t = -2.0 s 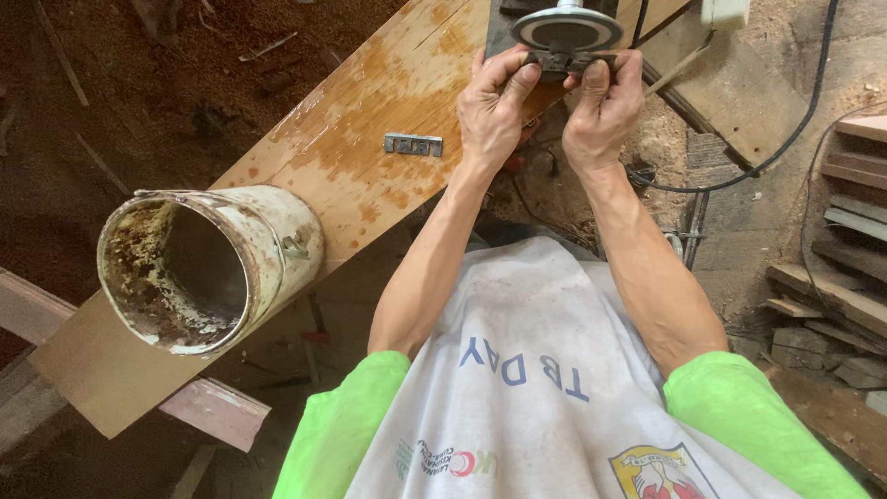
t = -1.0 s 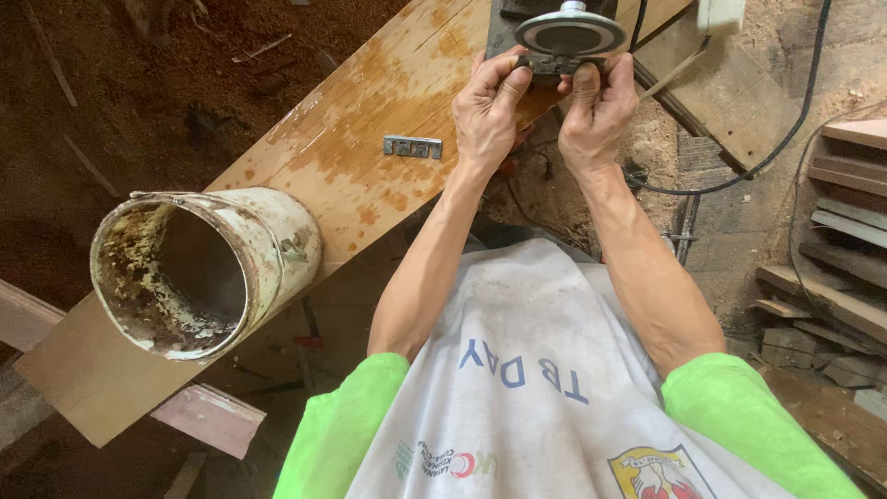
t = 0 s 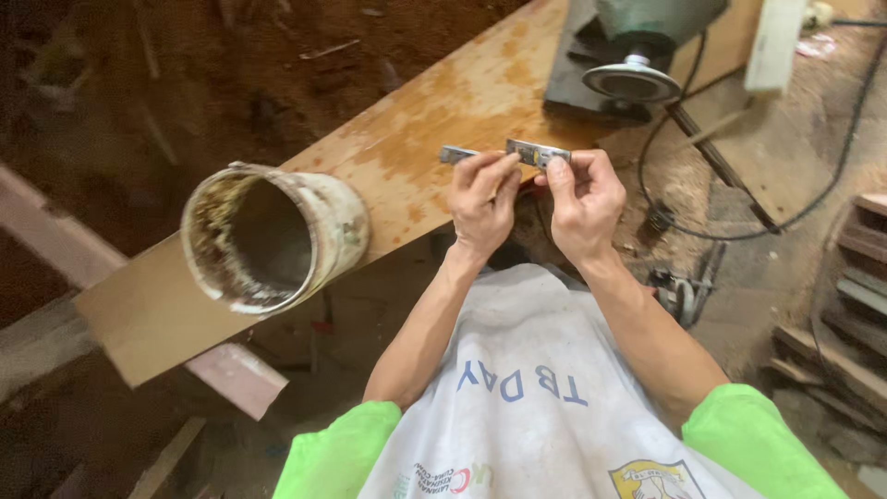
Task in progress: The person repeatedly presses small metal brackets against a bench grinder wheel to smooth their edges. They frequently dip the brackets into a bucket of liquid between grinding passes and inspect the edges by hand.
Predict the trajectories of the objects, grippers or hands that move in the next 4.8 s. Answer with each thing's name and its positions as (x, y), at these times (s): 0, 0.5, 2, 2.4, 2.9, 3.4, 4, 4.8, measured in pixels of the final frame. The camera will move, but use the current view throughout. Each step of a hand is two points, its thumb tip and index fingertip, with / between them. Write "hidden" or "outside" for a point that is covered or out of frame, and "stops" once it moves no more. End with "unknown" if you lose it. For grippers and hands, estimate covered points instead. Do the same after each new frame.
small slotted metal blade: (538, 154) (446, 171) (436, 201) (454, 204) (479, 207) (507, 211) (593, 162) (594, 152)
left hand: (519, 170)/(511, 154) (442, 185)/(443, 172) (449, 212)/(443, 201) (438, 278)/(431, 260) (406, 314)/(403, 299) (495, 193)/(490, 184) (551, 161)/(558, 146) (565, 144)/(569, 133)
right hand: (554, 161)/(558, 164) (479, 202)/(491, 184) (446, 203)/(442, 191) (320, 288)/(301, 260) (250, 310)/(257, 294) (509, 200)/(502, 184) (624, 188)/(631, 179) (610, 180)/(629, 164)

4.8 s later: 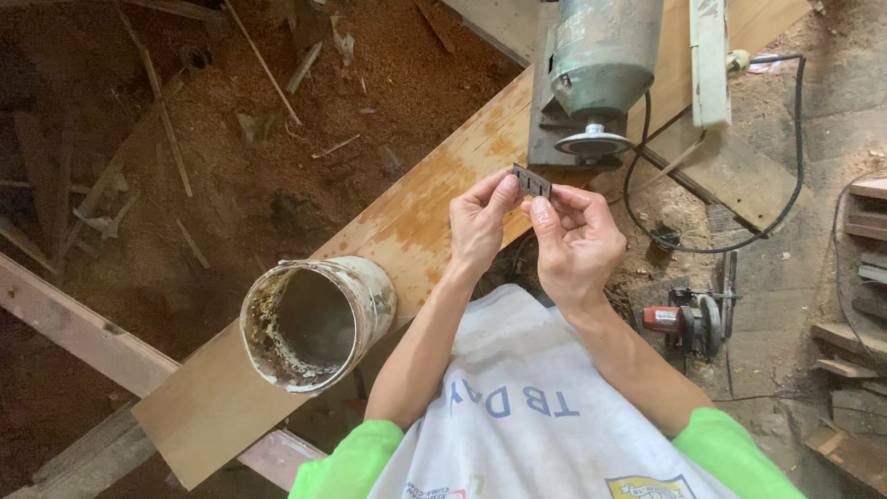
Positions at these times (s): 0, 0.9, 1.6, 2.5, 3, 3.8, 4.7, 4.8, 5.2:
small slotted metal blade: (531, 183) (558, 213) (563, 211) (538, 170) (543, 168) stops
left hand: (511, 181)/(516, 169) (531, 208)/(527, 188) (539, 211)/(536, 187) (517, 174)/(517, 164) (521, 172)/(517, 160) stops
right hand: (540, 205)/(554, 189) (590, 216)/(601, 213) (588, 215)/(597, 209) (556, 175)/(556, 165) (560, 174)/(560, 166) (563, 170)/(565, 166) stops

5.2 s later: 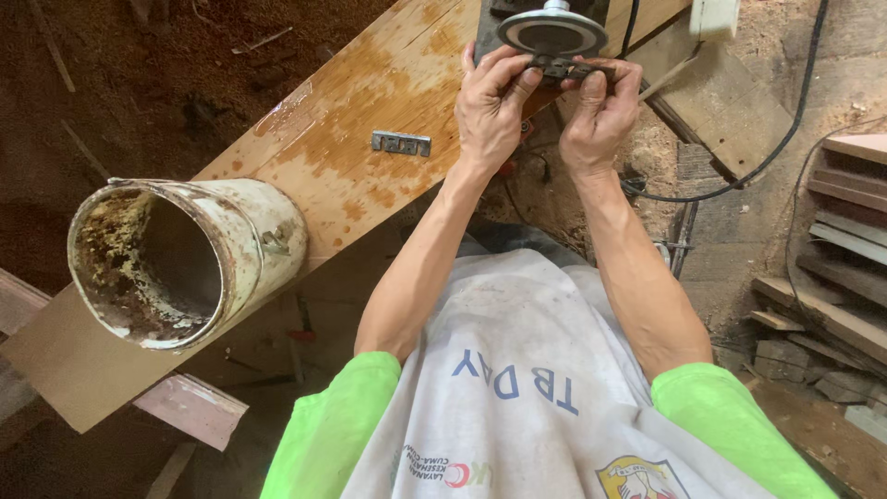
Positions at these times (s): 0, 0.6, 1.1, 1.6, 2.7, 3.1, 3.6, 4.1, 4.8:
small slotted metal blade: (565, 69) (563, 68) (559, 68) (554, 68) (547, 69) (536, 87) (529, 142) (551, 143) (540, 140)
left hand: (539, 72)/(535, 60) (533, 73)/(531, 63) (530, 73)/(528, 62) (523, 74)/(525, 63) (519, 73)/(525, 66) (506, 96)/(506, 76) (502, 143)/(509, 124) (524, 141)/(531, 122) (513, 135)/(516, 115)
right hand: (596, 76)/(591, 68) (588, 71)/(591, 72) (584, 74)/(587, 73) (577, 70)/(583, 69) (571, 72)/(579, 71) (562, 86)/(565, 81) (536, 173)/(552, 151) (555, 176)/(571, 151) (561, 162)/(569, 147)

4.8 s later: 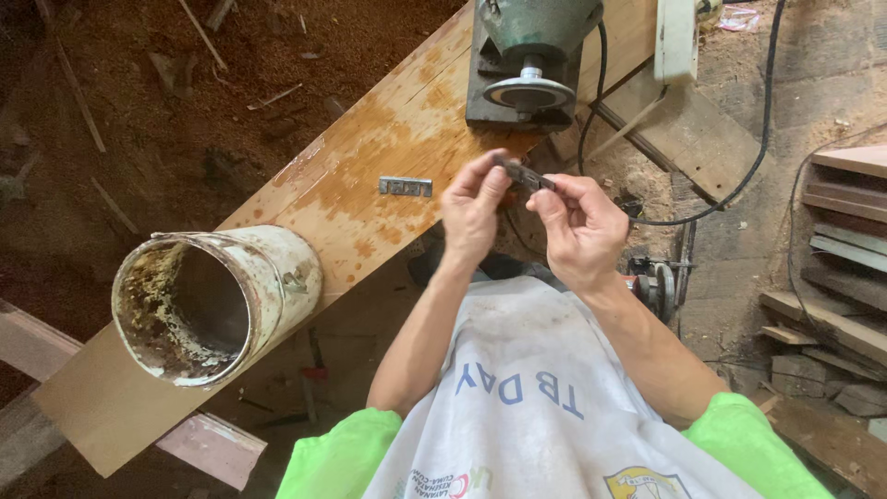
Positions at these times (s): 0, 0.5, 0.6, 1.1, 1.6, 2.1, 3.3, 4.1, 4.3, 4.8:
small slotted metal blade: (524, 175) (495, 113) (493, 105) (493, 95) (496, 95) (512, 110) (595, 192) (518, 163) (495, 129) (496, 101)
left hand: (500, 171)/(503, 153) (468, 116)/(474, 101) (468, 106)/(474, 94) (469, 99)/(477, 88) (471, 98)/(479, 91) (486, 113)/(487, 102) (569, 189)/(570, 169) (491, 165)/(498, 157) (471, 137)/(478, 125) (470, 108)/(477, 94)
right hand: (542, 195)/(549, 180) (518, 119)/(522, 112) (518, 108)/(520, 104) (517, 97)/(522, 99) (521, 95)/(526, 97) (536, 114)/(534, 112) (603, 223)/(614, 200) (549, 169)/(550, 163) (526, 132)/(527, 126) (520, 104)/(523, 106)

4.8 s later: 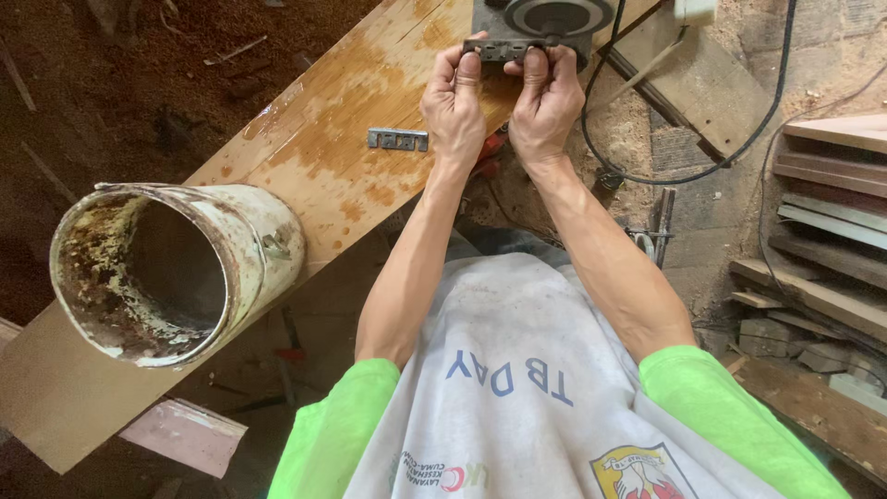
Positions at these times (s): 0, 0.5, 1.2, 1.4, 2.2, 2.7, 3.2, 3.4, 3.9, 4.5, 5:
small slotted metal blade: (503, 50) (509, 50) (509, 48) (507, 49) (543, 105) (621, 132) (621, 123) (611, 122) (535, 134) (486, 148) (504, 146)
left hand: (474, 57)/(482, 41) (478, 54)/(485, 43) (479, 54)/(486, 54) (476, 54)/(485, 57) (505, 101)/(503, 84) (588, 115)/(589, 109) (587, 109)/(591, 105) (573, 117)/(577, 99) (491, 147)/(489, 121) (462, 148)/(467, 126) (478, 146)/(482, 124)
right hand: (532, 53)/(533, 58) (539, 51)/(537, 58) (541, 51)/(538, 57) (539, 49)/(538, 57) (578, 126)/(571, 120) (633, 162)/(644, 147) (637, 149)/(643, 137) (634, 149)/(638, 134) (585, 148)/(571, 140) (494, 185)/(507, 158) (509, 181)/(522, 154)

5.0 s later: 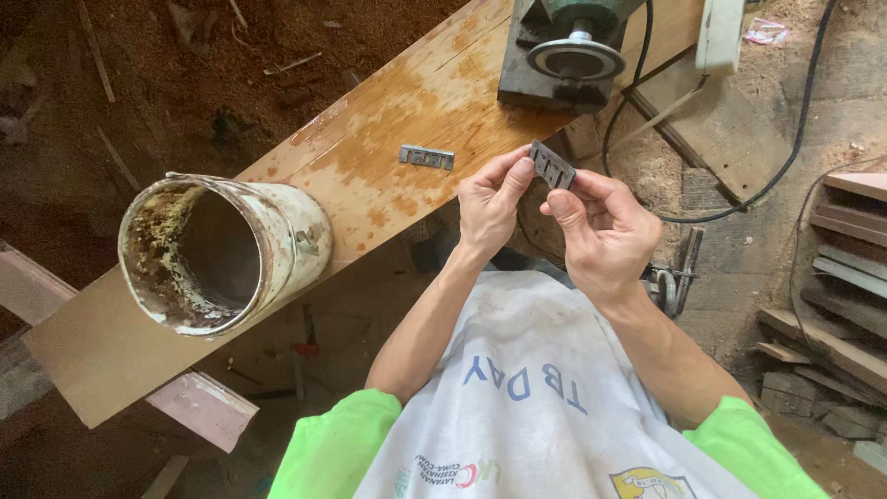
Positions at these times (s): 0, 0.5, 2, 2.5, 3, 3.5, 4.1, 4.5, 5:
small slotted metal blade: (552, 166) (560, 140) (579, 88) (577, 85) (574, 86) (542, 120) (401, 158) (272, 192) (538, 121)
left hand: (526, 166)/(532, 147) (531, 138)/(532, 127) (553, 93)/(555, 82) (551, 92)/(551, 83) (547, 91)/(550, 82) (515, 127)/(517, 111) (424, 252)/(428, 244) (381, 258)/(373, 245) (519, 114)/(517, 109)
right hand: (555, 195)/(569, 174) (586, 144)/(591, 139) (605, 95)/(605, 97) (601, 94)/(603, 99) (597, 91)/(601, 97) (570, 118)/(569, 116) (281, 260)/(280, 258) (292, 210)/(290, 195) (537, 125)/(527, 118)

